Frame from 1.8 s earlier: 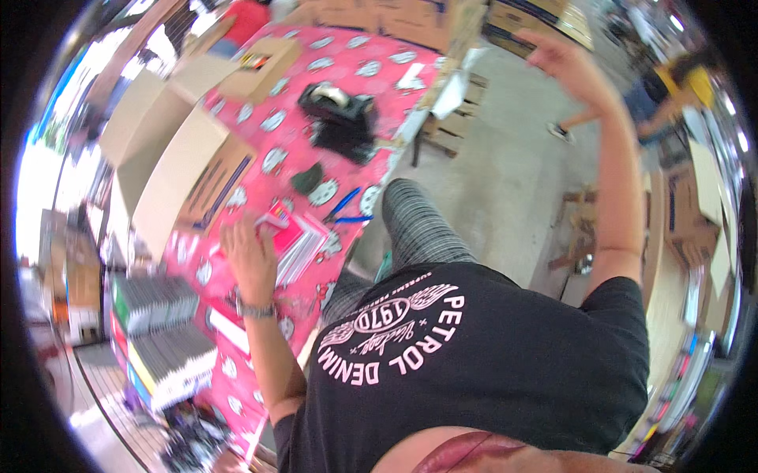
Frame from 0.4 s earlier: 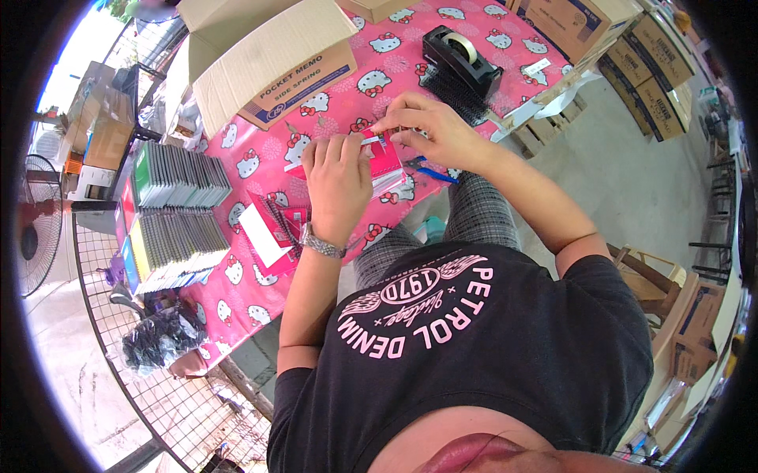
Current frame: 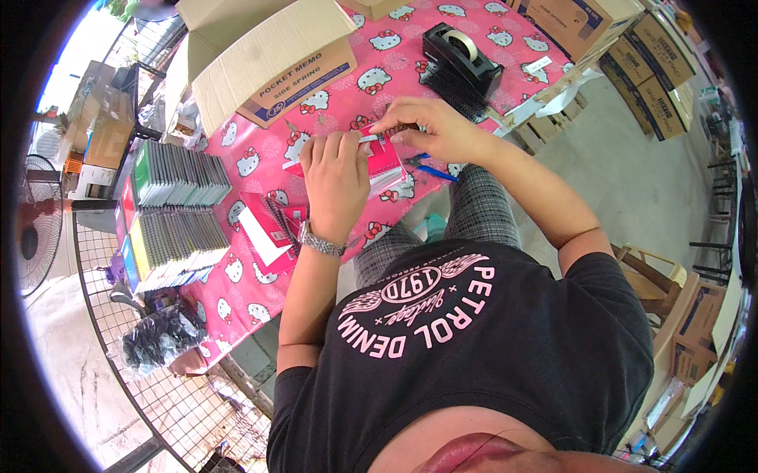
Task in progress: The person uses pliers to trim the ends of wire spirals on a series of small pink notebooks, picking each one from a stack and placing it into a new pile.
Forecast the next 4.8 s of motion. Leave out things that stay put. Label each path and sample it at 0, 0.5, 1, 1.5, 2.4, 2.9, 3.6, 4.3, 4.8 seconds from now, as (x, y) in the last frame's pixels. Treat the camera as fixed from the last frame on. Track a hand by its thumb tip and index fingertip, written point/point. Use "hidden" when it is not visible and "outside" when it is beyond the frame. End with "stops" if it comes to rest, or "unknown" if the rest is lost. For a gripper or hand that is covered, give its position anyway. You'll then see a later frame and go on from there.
blue-handled pliers: (429, 168) (429, 168) (429, 168) (429, 168) (429, 168) (429, 168) (351, 165) (366, 158) (430, 166)
dark green pad: hidden hidden (381, 98) (400, 104) (354, 115) (406, 119) stops
small pink notebook: (368, 143) (362, 154) (347, 156) (359, 155) (352, 153) (347, 143) (352, 130) (293, 147) (258, 230)
black wire spiral: (403, 128) (393, 140) (430, 151) (411, 137) (369, 133) (346, 118) (346, 114) (276, 149) (273, 222)
left hand: (362, 149)/(358, 135) (373, 155)/(362, 142) (366, 157)/(339, 147) (378, 153)/(355, 135) (339, 149)/(319, 133) (316, 148)/(310, 142) (326, 152)/(318, 144) (281, 187)/(272, 183) (257, 255)/(248, 252)
right hand: (397, 142)/(374, 131) (385, 131)/(368, 111) (384, 107)/(387, 98) (402, 117)/(372, 118) (373, 109)/(343, 111) (402, 144)/(406, 118) (365, 185)/(355, 144) (370, 170)/(360, 144) (434, 124)/(436, 114)

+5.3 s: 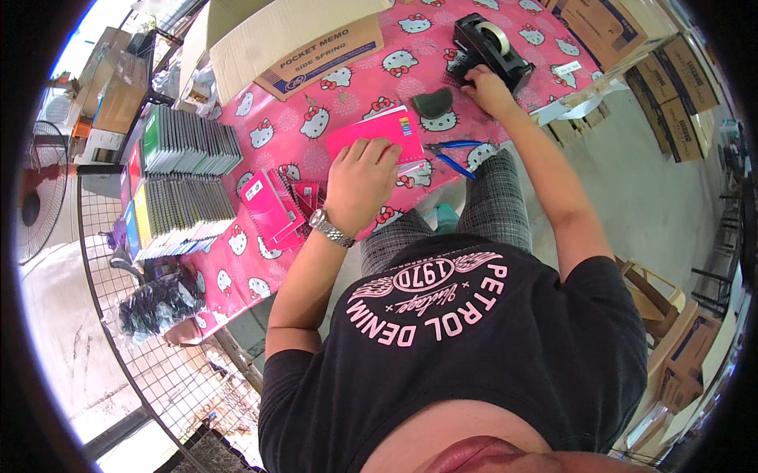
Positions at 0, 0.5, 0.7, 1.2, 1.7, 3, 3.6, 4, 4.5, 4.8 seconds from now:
dark green pad: (432, 102) (432, 102) (432, 102) (432, 102) (432, 102) (417, 78) (416, 101) (412, 96) (383, 84) (428, 73)
small pink notebook: (377, 137) (390, 129) (396, 124) (396, 119) (400, 122) (391, 130) (394, 123) (400, 124) (390, 127) (393, 117)
black wire spiral: hidden (443, 84) (426, 110) (423, 105) (421, 116) (452, 128) (433, 115) (406, 112) (383, 107) (384, 98)
left hand: (394, 169)/(397, 148) (382, 138)/(382, 126) (385, 133)/(381, 124) (391, 122)/(383, 110) (392, 127)/(384, 121) (384, 135)/(360, 122) (395, 128)/(373, 111) (382, 125)/(366, 104) (357, 122)/(344, 105) (344, 114)/(337, 102)
right hand: (468, 84)/(469, 81) (441, 90)/(430, 80) (423, 118)/(408, 106) (415, 113)/(403, 95) (418, 119)/(401, 105) (422, 93)/(426, 81) (431, 97)/(394, 91) (423, 97)/(388, 91) (388, 90)/(364, 90) (411, 87)/(419, 76)

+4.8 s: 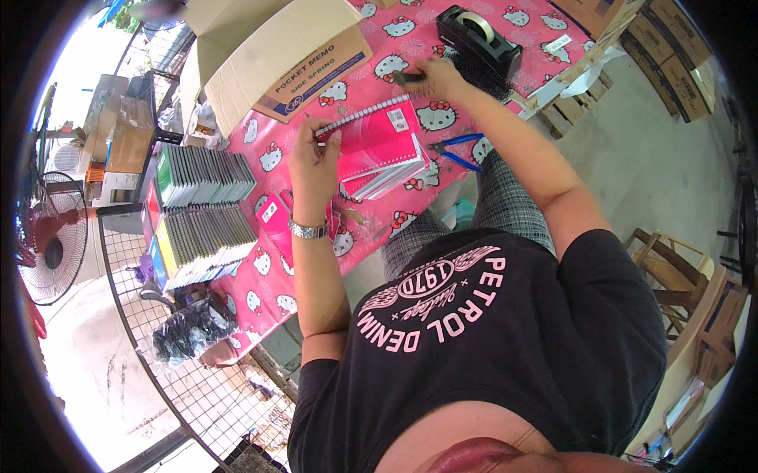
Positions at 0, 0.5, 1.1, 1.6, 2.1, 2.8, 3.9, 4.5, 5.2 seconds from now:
blue-handled pliers: (456, 149) (446, 147) (345, 177) (437, 120) (457, 151) stops
dark green pad: (410, 78) (424, 105) (424, 105) (424, 105) (424, 105) (424, 105) (424, 105) (414, 108) (390, 120)
small pink notebook: (372, 132) (361, 137) (367, 132) (265, 209) (288, 222) stops
small pink notebook: (384, 155) (384, 155) (384, 155) (384, 155) (384, 155) (372, 139) (377, 147) (365, 152) (372, 147)
black wire spiral: (371, 111) (356, 113) (359, 118) (268, 201) (280, 206) (298, 212) stops
black wire spiral: hidden hidden hidden hidden hidden (441, 102) (401, 135) (442, 136) (423, 133)
left hand: (337, 133)/(329, 123) (330, 143)/(326, 137) (332, 157)/(325, 145) (236, 200)/(236, 190) (335, 173)/(327, 153) (368, 144)/(360, 124) (381, 150)/(373, 130) (372, 149)/(354, 142) (394, 148)/(365, 129)
right hand: (400, 94)/(407, 81) (456, 157)/(456, 126) (373, 185)/(355, 149) (441, 136)/(436, 108) (464, 85)/(462, 78) (425, 112)/(417, 92) (394, 142)/(379, 119) (409, 116)/(416, 94) (407, 124)/(382, 119)

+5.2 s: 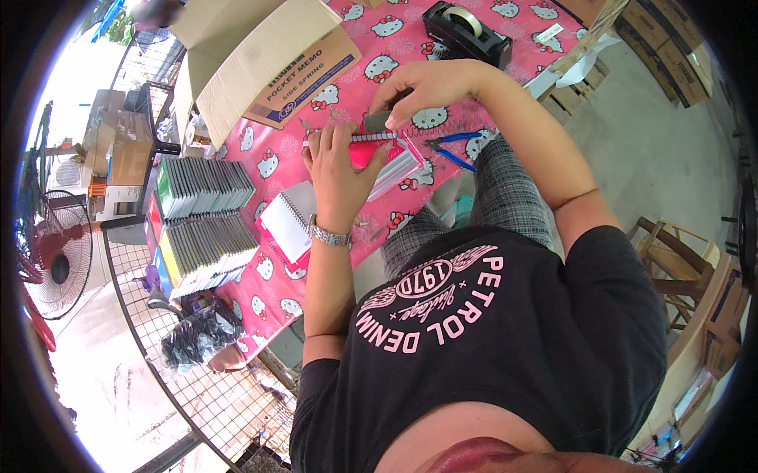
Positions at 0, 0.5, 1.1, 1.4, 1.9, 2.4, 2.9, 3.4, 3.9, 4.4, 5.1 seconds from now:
blue-handled pliers: (450, 147) (450, 147) (450, 147) (438, 152) (311, 201) (316, 215) (329, 241) (302, 276) (407, 141) (430, 150) (430, 150)
dark green pad: (378, 122) (356, 113) (418, 106) stops
small pink notebook: (288, 221) (288, 221) (288, 221) (288, 221) (288, 221) (288, 221) (288, 221) (265, 238) hidden hidden hidden
small pink notebook: (361, 150) (358, 152) (360, 132) (358, 128) (355, 135) (343, 132) (265, 232) (248, 239) (274, 228) (282, 234) (282, 234)
black wire spiral: (415, 132) (372, 133) (358, 114) (353, 110) (350, 121) (338, 125) (251, 238) (234, 249) hidden hidden hidden
left hand: (386, 149)/(356, 131) (356, 149)/(332, 136) (334, 144)/(321, 137) (324, 149)/(318, 145) (328, 153)/(325, 145) (320, 170)/(315, 159) (267, 253)/(264, 255) (255, 266)/(252, 267) (292, 218)/(277, 216) (388, 173)/(386, 153) (353, 155)/(354, 139)
right hand: (396, 125)/(372, 121) (376, 120)/(352, 114) (412, 120)/(413, 89) (450, 162)/(445, 133) (371, 191)/(352, 151) (349, 188)/(347, 185) (344, 227)/(341, 232) (334, 284)/(322, 268) (434, 150)/(434, 121) (456, 82)/(456, 75) (428, 95)/(411, 81)

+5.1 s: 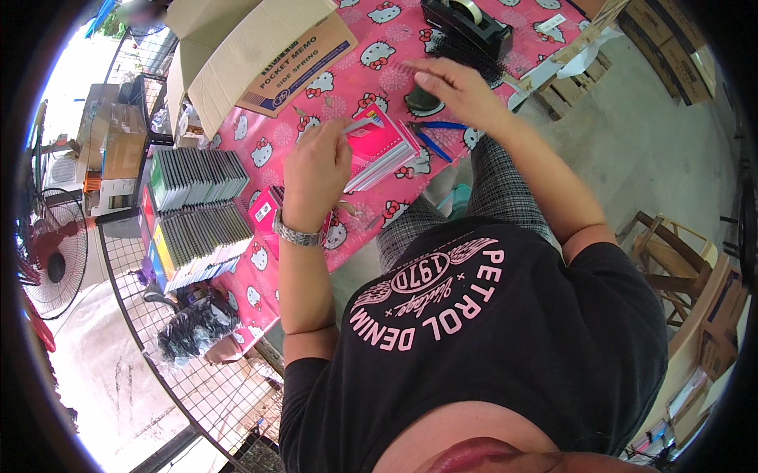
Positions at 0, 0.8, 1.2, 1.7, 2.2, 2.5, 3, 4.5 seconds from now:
dark green pad: (423, 98) (423, 98) (423, 98) (423, 98) (423, 98) (394, 81) (398, 104) (405, 91)
small pink notebook: (358, 128) (358, 131) (360, 131) (361, 132) (351, 133) (347, 143) (359, 141) (356, 114)
black wire spiral: (426, 73) (396, 113) (403, 91) (392, 119) (418, 125) (405, 128) (397, 128) (345, 100)
left hand: (347, 141)/(349, 125) (368, 133)/(362, 121) (367, 132)/(365, 121) (368, 136)/(363, 119) (377, 141)/(368, 128) (372, 140)/(350, 128) (381, 138)/(356, 124) (322, 135)/(318, 130)
right hand: (426, 80)/(409, 66) (405, 111)/(377, 106) (406, 102)/(377, 96) (397, 125)/(376, 113) (398, 94)/(396, 75) (405, 96)/(388, 87) (415, 117)/(376, 118) (430, 141)/(429, 113)

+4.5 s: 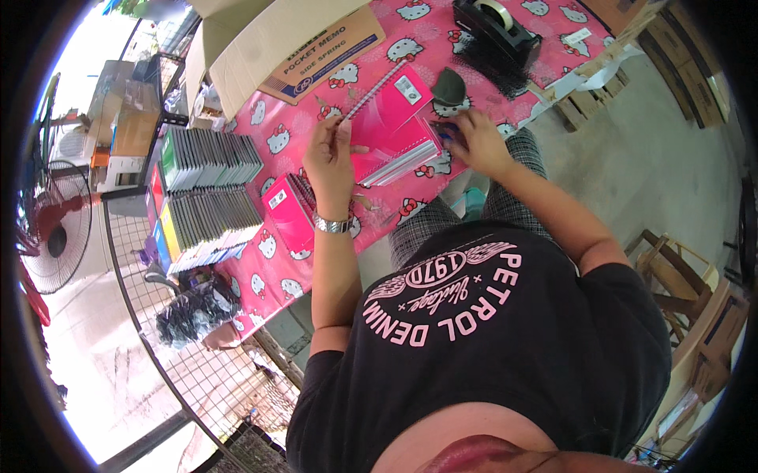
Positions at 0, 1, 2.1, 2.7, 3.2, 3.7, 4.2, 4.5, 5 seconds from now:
blue-handled pliers: (448, 134) (383, 161) (477, 142) stops
dark green pad: (448, 86) (448, 86) (448, 86) (448, 86) (448, 86) (448, 86) (457, 77) (431, 78) (430, 99)
small pink notebook: (388, 104) (372, 103) (285, 207) stops
small pink notebook: (394, 144) (394, 144) (394, 144) (383, 126) (385, 125) (390, 121) (396, 121) (382, 138) (390, 132)
black wire spiral: hidden hidden hidden (443, 94) (427, 111) (432, 110) (466, 109) (448, 136) (446, 120)
left hand: (350, 121)/(345, 116) (349, 143)/(341, 130) (335, 150)/(326, 135) (380, 133)/(379, 120) (391, 126)/(383, 115) (406, 128)/(401, 108) (410, 134)/(404, 121) (404, 137)/(384, 122) (413, 133)/(388, 115)
right hand: (454, 140)/(455, 112) (410, 183)/(392, 142) (490, 73)/(491, 65) (438, 99)/(422, 84) (428, 115)/(414, 112) (429, 118)/(415, 101) (433, 87)/(437, 71) (424, 91)/(410, 88) (429, 106)/(415, 102)

